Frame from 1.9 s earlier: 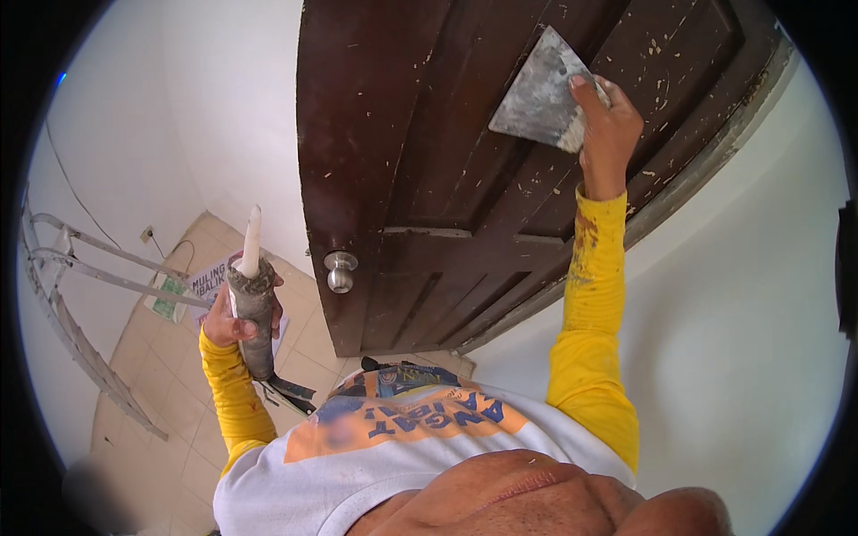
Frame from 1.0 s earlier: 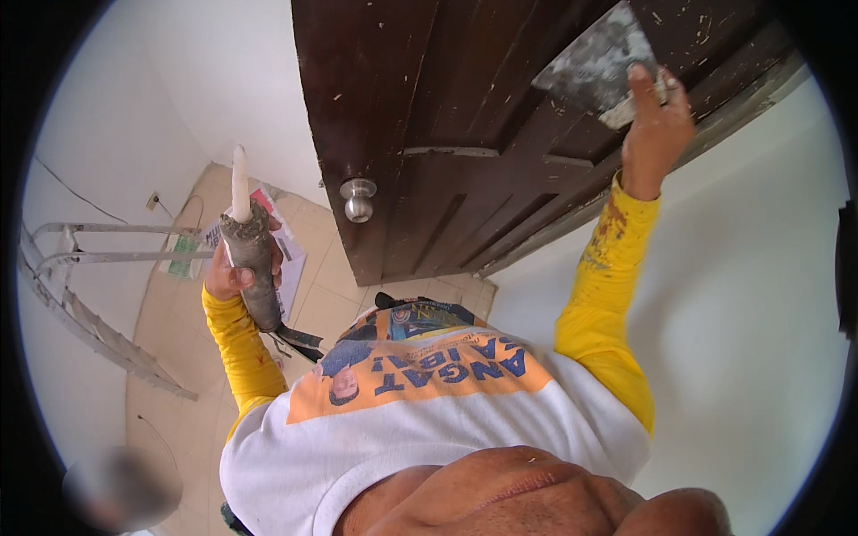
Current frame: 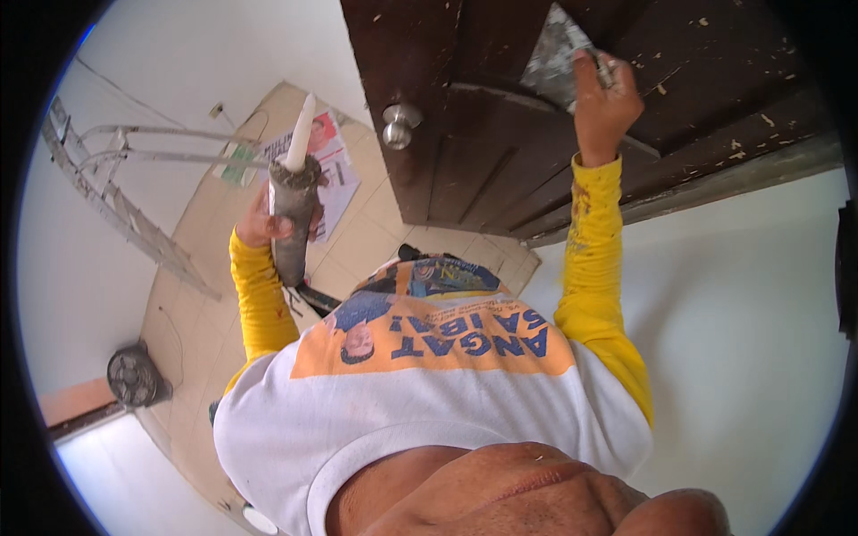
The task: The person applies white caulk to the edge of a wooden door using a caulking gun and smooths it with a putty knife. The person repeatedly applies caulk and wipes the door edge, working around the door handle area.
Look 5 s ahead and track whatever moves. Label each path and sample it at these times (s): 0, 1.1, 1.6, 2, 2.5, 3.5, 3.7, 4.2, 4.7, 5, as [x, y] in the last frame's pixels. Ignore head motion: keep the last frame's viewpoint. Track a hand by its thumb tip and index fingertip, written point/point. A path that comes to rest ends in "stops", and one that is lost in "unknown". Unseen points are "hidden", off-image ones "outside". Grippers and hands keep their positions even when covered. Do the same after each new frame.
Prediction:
caulking gun with white nozzle: [292, 217] [320, 238] [349, 223] [360, 222] [335, 227] [302, 220] [299, 210] [300, 204] [267, 186] [273, 185]
wide metal putty knife: [560, 62] [526, 256] [549, 233] [553, 164] [508, 154] [479, 144] [474, 138] [475, 142] [467, 131] [416, 165]
left hand: [289, 221]/[314, 167] [299, 222]/[305, 163] [329, 202]/[339, 155] [378, 226]/[385, 169] [344, 211]/[351, 172] [314, 217]/[326, 185] [310, 208]/[323, 180] [313, 204]/[322, 180] [242, 148]/[281, 113] [209, 130]/[241, 106]
right hand: [582, 54]/[593, 59] [538, 258]/[544, 249] [574, 224]/[575, 205] [576, 179]/[589, 165] [547, 140]/[552, 124] [492, 142]/[505, 141] [486, 140]/[500, 140] [488, 143]/[501, 144] [492, 135]/[506, 127] [430, 150]/[400, 138]

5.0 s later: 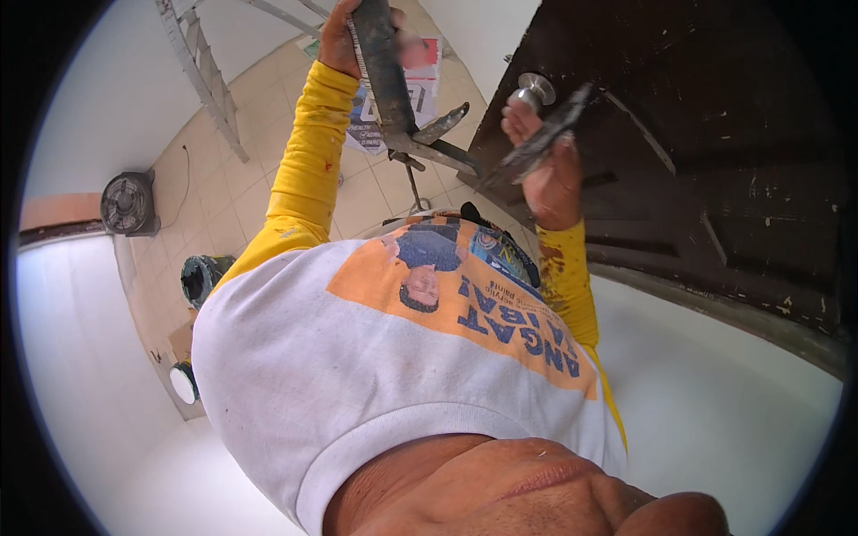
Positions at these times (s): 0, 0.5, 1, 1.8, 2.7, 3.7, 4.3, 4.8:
caulking gun with white nozzle: [386, 78] [374, 80] [374, 72] [376, 80] [364, 94] [363, 97] stops
wide metal putty knife: [542, 139] [452, 136] [454, 136] [587, 3] [622, 141] [592, 130] [583, 134] [580, 137]
left hand: outside [330, 13]/[375, 1] [327, 5]/outside [390, 72]/[429, 54] [371, 101]/[409, 64] [373, 92]/[408, 61] [373, 96]/[406, 68] [370, 101]/[405, 67]
right hand: [564, 136]/[538, 107] [465, 128]/[468, 118] [484, 118]/[480, 106] [619, 53]/[621, 26] [624, 162]/[645, 159] [598, 140]/[609, 143] [592, 142]/[604, 145] [587, 146]/[600, 152]

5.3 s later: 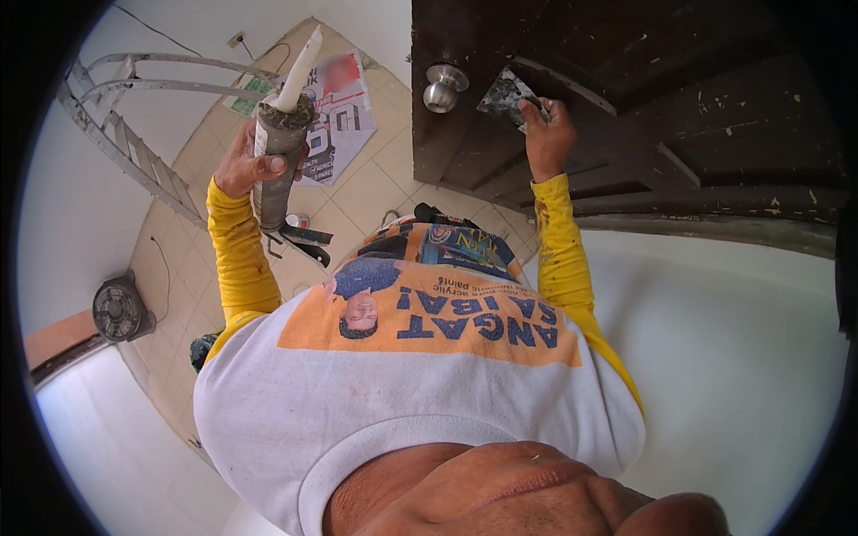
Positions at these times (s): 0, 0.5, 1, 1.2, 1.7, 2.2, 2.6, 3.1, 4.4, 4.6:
caulking gun with white nozzle: [277, 162] [284, 166] [304, 165] [304, 169] [305, 167] [308, 163] stops
wide metal putty knife: [509, 100] [510, 102] [453, 82] [441, 84] [449, 88] [463, 96] [463, 96] [464, 97] [507, 109] [509, 105]
left hand: [282, 164]/[307, 116] [291, 170]/[318, 124] [317, 177]/[338, 138] [319, 183]/[340, 140] [324, 180]/[343, 135] [329, 177]/[345, 133] [330, 179]/[346, 136] [330, 183]/[347, 138] [329, 184]/[334, 155] [329, 184]/[333, 157]
right hand: [521, 101]/[538, 102] [519, 108]/[531, 110] [481, 121]/[471, 90] [475, 121]/[459, 91] [482, 127]/[465, 99] [497, 127]/[480, 105] [499, 127]/[480, 105] [500, 129]/[480, 104] [523, 114]/[529, 111] [523, 109]/[530, 105]

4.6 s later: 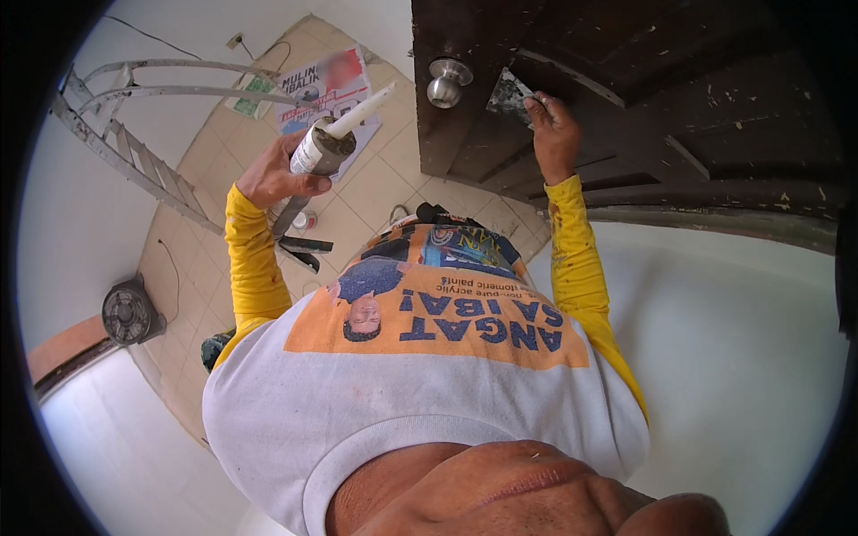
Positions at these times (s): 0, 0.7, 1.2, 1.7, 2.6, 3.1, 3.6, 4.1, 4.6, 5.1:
caulking gun with white nozzle: [310, 172] [306, 172] [308, 170] [310, 170] [309, 163] [240, 149] [257, 143] [238, 143] [251, 158] [265, 161]
wide metal putty knife: [512, 98] [515, 97] [515, 96] [513, 102] [524, 98] [343, 144] [365, 138] [378, 131] [397, 6] [382, 4]
left hand: [327, 187]/[332, 158] [328, 186]/[331, 151] [328, 185]/[334, 148] [327, 187]/[331, 152] [322, 179]/[334, 140] [169, 132]/[201, 83] [181, 113]/[210, 75] [170, 123]/[201, 71] [254, 162]/[285, 90] [277, 167]/[306, 110]
right hand: [527, 102]/[534, 97] [530, 101]/[539, 99] [530, 100]/[537, 99] [525, 105]/[538, 104] [536, 104]/[544, 107] [383, 122]/[375, 100] [376, 159]/[365, 104] [400, 160]/[396, 96] [469, 25]/outside [456, 28]/[424, 1]

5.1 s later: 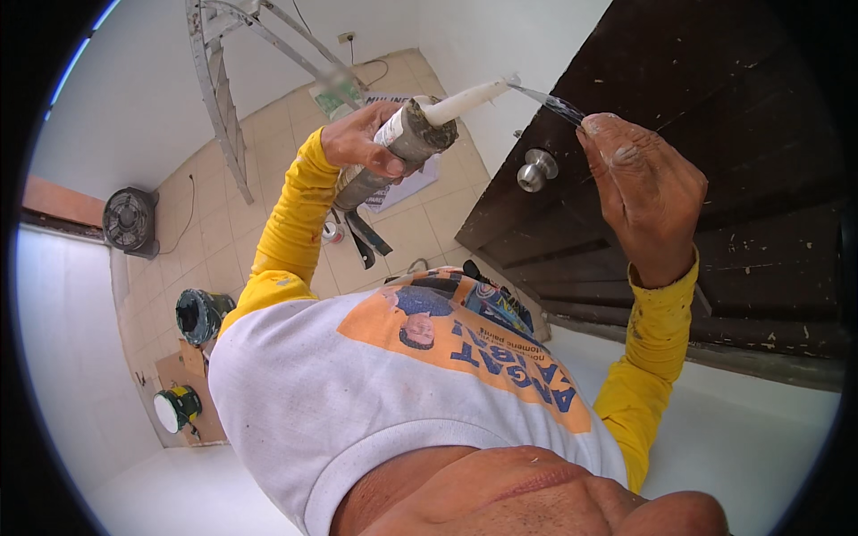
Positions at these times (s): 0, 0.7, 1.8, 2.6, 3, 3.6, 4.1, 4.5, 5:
caulking gun with white nozzle: [385, 161] [372, 166] [378, 168] [375, 174] [376, 171] [377, 170] [376, 172] [380, 178] [392, 170]
wide metal putty knife: [555, 106] [595, 208] [587, 200] [575, 213] [579, 208] [583, 204] [579, 206] [570, 221] [568, 223]
left hand: [400, 172]/[432, 140] [376, 176]/[405, 151] [385, 177]/[414, 155] [382, 186]/[414, 160] [385, 183]/[416, 156] [386, 182]/[419, 154] [383, 185]/[413, 158] [388, 186]/[419, 159] [403, 186]/[427, 158]
right hand: [587, 145]/[585, 122] [602, 226]/[615, 220] [599, 206]/[607, 212] [586, 217]/[593, 225] [588, 213]/[595, 221] [593, 212]/[600, 219] [590, 209]/[596, 218] [585, 226]/[590, 233] [600, 223]/[599, 220]

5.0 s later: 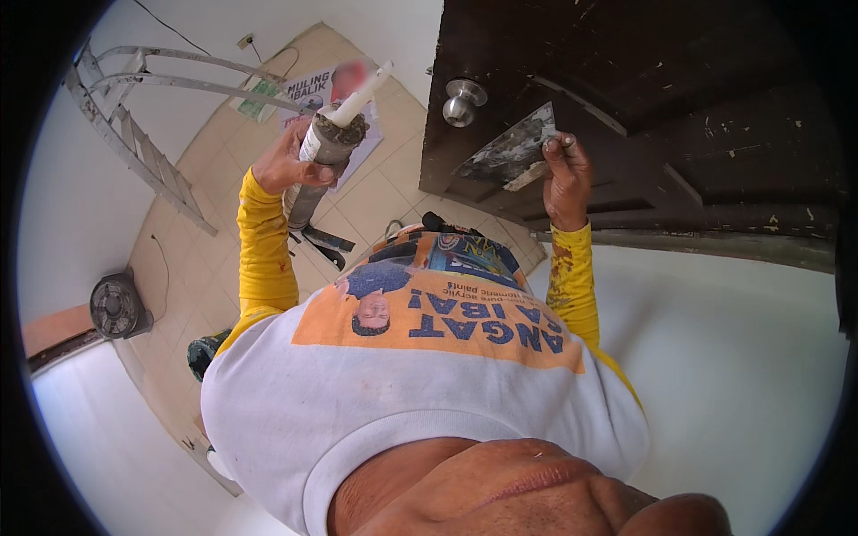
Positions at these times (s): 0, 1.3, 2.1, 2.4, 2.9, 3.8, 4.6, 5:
caulking gun with white nozzle: [318, 166] [296, 141] [332, 182] [364, 199] [374, 198] [351, 180] stops
wide metal putty knife: [515, 151] [568, 178] [545, 151] [497, 156] [490, 155] [539, 124] [508, 119] [496, 117]
left hand: [333, 178]/[349, 139] [252, 114]/[304, 63] [329, 174]/[385, 143] [361, 189]/[417, 180] [372, 187]/[425, 186] [358, 175]/[396, 158] [361, 183]/[391, 154] [361, 184]/[383, 149]
right hand: [549, 142]/[547, 139] [558, 154]/[544, 142] [563, 139]/[568, 117] [534, 131]/[547, 115] [526, 127]/[535, 114] [517, 168]/[527, 166] [522, 147]/[539, 131] [513, 150]/[523, 138]

